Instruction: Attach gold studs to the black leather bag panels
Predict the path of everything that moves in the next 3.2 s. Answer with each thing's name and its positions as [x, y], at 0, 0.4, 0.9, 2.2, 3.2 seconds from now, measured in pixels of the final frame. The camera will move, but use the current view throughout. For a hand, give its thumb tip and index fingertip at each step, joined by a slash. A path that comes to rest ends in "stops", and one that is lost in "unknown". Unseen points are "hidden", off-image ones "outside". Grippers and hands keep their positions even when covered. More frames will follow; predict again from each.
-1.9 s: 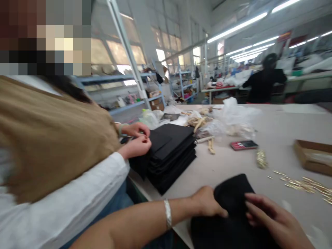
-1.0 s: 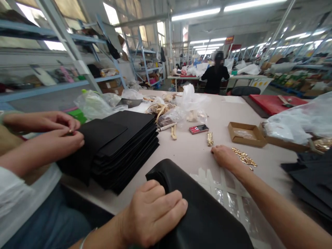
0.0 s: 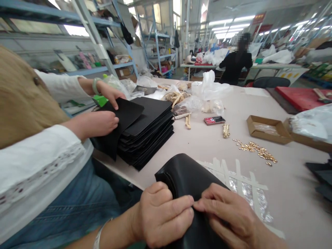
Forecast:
black leather bag panel: [195, 197] [196, 206] [195, 207] [190, 209] [189, 204]
gold stud: [193, 205] [202, 206] [194, 211] [191, 208] [190, 199]
left hand: [185, 213]/[190, 211] [187, 223]/[192, 222] [187, 226]/[192, 226] [186, 219]/[190, 215] [182, 207]/[188, 206]
right hand: [212, 212]/[192, 206] [206, 206]/[197, 199] [199, 208]/[194, 211] [206, 213]/[192, 214] [209, 210]/[193, 202]

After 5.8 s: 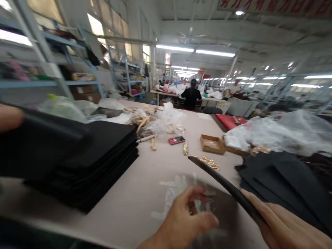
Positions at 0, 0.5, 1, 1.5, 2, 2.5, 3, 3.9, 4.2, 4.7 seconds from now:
black leather bag panel: [228, 188] [196, 205] [207, 208] [200, 214] [200, 209] [202, 212] [200, 207] [195, 210] [195, 209] [195, 207]
gold stud: hidden [187, 188] [193, 189] [181, 203] [182, 201] hidden hidden hidden hidden [184, 195]
left hand: [218, 221]/[208, 194] [196, 232]/[195, 210] [194, 243]/[195, 226] [183, 231]/[182, 224] [185, 239]/[184, 225] [179, 227]/[179, 230] [184, 206]/[182, 206] [181, 201]/[184, 204] [188, 200]/[189, 198] [191, 196]/[188, 200]
right hand: [260, 216]/[247, 197] [227, 242]/[205, 219] outside/[195, 218] outside/[180, 223] [189, 243]/[180, 222] [189, 221]/[186, 202] [205, 191]/[201, 196] [196, 207]/[190, 211] [192, 203]/[193, 206] [193, 203]/[186, 203]

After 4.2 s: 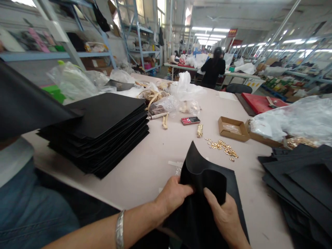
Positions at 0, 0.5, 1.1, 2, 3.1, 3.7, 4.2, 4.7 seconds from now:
black leather bag panel: [205, 197] [205, 196] [204, 197] [203, 194] [209, 198] [215, 199] [209, 190] [207, 199]
gold stud: hidden [194, 181] [205, 182] [191, 184] hidden hidden hidden [197, 185]
left hand: [199, 188]/[199, 185] [203, 185]/[197, 187] [197, 186]/[195, 187] [194, 190]/[193, 191] [190, 181]/[190, 185] [190, 190]/[192, 196] [186, 196]/[192, 194] [190, 180]/[190, 185]
right hand: [203, 191]/[202, 192] [204, 191]/[195, 189] [201, 186]/[200, 191] [201, 194]/[195, 191] [191, 184]/[186, 177] [197, 186]/[192, 179] [197, 186]/[192, 180] [201, 183]/[192, 176]

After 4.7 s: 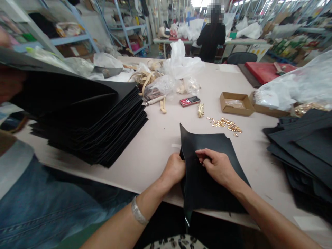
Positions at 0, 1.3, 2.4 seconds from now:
black leather bag panel: [213, 173] [212, 170] [206, 175]
gold stud: [202, 162] [176, 193] [181, 165]
left hand: [194, 158]/[195, 162] [185, 162]/[183, 165] [179, 168]/[180, 170]
right hand: [206, 160]/[196, 154] [181, 186]/[180, 181] [185, 165]/[180, 164]

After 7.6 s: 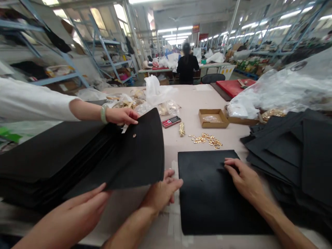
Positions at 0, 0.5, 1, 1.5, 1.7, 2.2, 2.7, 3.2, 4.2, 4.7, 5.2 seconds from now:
black leather bag panel: [218, 192] [226, 223] outside [197, 240] [184, 239] [182, 235] [177, 234] [188, 235] [184, 241] [167, 220] [162, 185]
gold stud: hidden hidden hidden hidden [183, 217] [178, 223] [173, 224] hidden hidden hidden hidden
left hand: [180, 178]/[174, 171] [182, 225]/[197, 212] outside [177, 211]/[176, 217] [175, 212]/[173, 203] [169, 228]/[172, 219] [166, 232]/[171, 221] [170, 245]/[177, 227] [165, 244]/outside [114, 215]/[134, 198] [133, 198]/[146, 189]
right hand: [226, 168]/[224, 166] [226, 181]/[223, 180] [228, 208]/[224, 207] unknown

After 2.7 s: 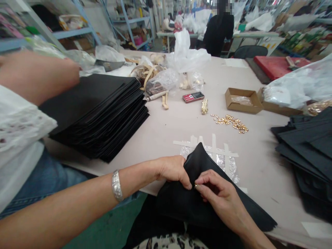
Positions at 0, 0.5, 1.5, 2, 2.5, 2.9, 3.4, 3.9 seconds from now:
black leather bag panel: [200, 194] [210, 196] [217, 200] [220, 178] [212, 146] [184, 187] [165, 214] [166, 220]
gold stud: hidden hidden hidden hidden hidden [216, 142] [171, 209] [173, 219]
left hand: [190, 189]/[192, 183] [195, 199]/[200, 188] [198, 197]/[191, 202] [169, 160]/[181, 152] [182, 151]/[191, 147] [168, 196]/[175, 191] [159, 225]/[163, 220] [162, 232]/[164, 227]
right hand: [199, 185]/[197, 186] [199, 189]/[198, 177] [236, 206]/[228, 191] [251, 136]/[246, 134] [243, 131]/[241, 134] [219, 145]/[216, 147] [172, 209]/[172, 212] [174, 223]/[173, 218]

